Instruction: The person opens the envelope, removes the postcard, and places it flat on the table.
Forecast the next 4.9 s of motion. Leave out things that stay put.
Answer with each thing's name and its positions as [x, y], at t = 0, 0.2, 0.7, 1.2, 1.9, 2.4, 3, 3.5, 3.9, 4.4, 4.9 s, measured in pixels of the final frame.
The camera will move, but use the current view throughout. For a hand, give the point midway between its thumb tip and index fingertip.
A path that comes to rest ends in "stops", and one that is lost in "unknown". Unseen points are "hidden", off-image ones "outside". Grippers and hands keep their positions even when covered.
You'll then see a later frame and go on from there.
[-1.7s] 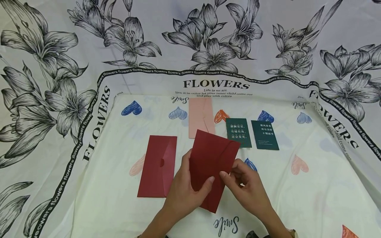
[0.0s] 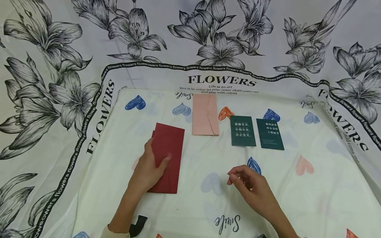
pink envelope: [205, 114] [205, 114] [205, 114] [205, 114] [205, 114] [205, 114] [205, 114] [205, 115] [207, 121] [209, 127] [207, 143]
left hand: [156, 148] [154, 148] [153, 149] [151, 149] [152, 155] [163, 157] [189, 177] [193, 181] [193, 182] [193, 177] [194, 164]
right hand: [227, 177] [227, 177] [228, 178] [227, 178] [226, 179] [225, 153] [211, 122] [213, 122] [213, 127] [218, 133] [219, 151]

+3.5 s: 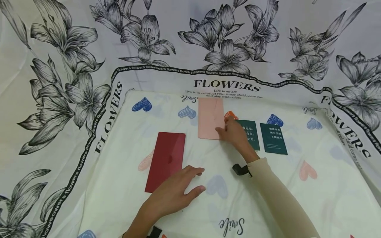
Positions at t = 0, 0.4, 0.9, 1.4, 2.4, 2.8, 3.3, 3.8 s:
pink envelope: [211, 118] [213, 123] [216, 130] [215, 144] [217, 162] stops
left hand: [200, 182] [200, 182] [200, 178] [201, 166] [204, 158] [206, 159] [207, 160] [209, 160]
right hand: [218, 125] [219, 130] [224, 136] [225, 153] [227, 177] stops

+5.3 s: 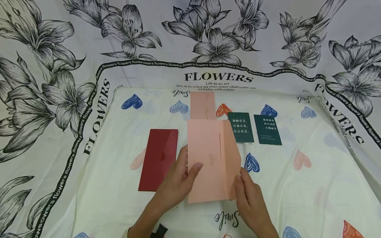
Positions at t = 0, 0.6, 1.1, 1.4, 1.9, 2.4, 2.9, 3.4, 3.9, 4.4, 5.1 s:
left hand: [197, 155] [196, 156] [195, 156] [197, 157] [204, 164] [206, 167] [206, 169] [203, 167] stops
right hand: [230, 175] [231, 175] [236, 165] [230, 171] [224, 169] [224, 169] [224, 172] [223, 172] [228, 170] [232, 170] [241, 168]

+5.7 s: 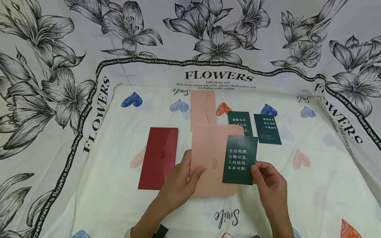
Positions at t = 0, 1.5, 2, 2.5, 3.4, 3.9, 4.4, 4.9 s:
dark green postcard with white text: [240, 160] [274, 156] [294, 149] [301, 141] [298, 134] [295, 132] stops
left hand: [201, 163] [200, 165] [200, 159] [198, 158] [196, 156] [199, 157] stops
right hand: [250, 167] [287, 163] [308, 156] [314, 147] [311, 138] [310, 135] [307, 137] [307, 137]

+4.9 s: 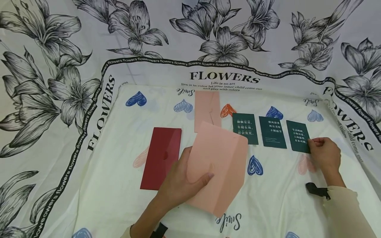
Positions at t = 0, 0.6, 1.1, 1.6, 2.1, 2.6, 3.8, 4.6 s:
pink envelope: [211, 165] [207, 165] [206, 166] [209, 169] [211, 172] [211, 173] [207, 172] [163, 154]
left hand: [203, 162] [199, 161] [198, 162] [201, 166] [203, 170] [202, 171] [197, 169] [155, 148]
right hand: [314, 142] [298, 136] [234, 164] [222, 173] [222, 173] [219, 172] [213, 173] [215, 173]

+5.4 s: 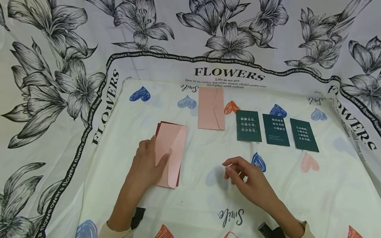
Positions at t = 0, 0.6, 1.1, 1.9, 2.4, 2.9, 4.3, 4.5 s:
pink envelope: [211, 108] [211, 108] [211, 109] [217, 112] [231, 113] [230, 128] [220, 158] [219, 161]
left hand: [156, 146] [169, 156] [175, 161] [177, 161] [185, 161] [201, 159] [208, 160] [207, 157]
right hand: [222, 169] [220, 130] [217, 117] [224, 116] [239, 119] [240, 139] [229, 174] [228, 177]

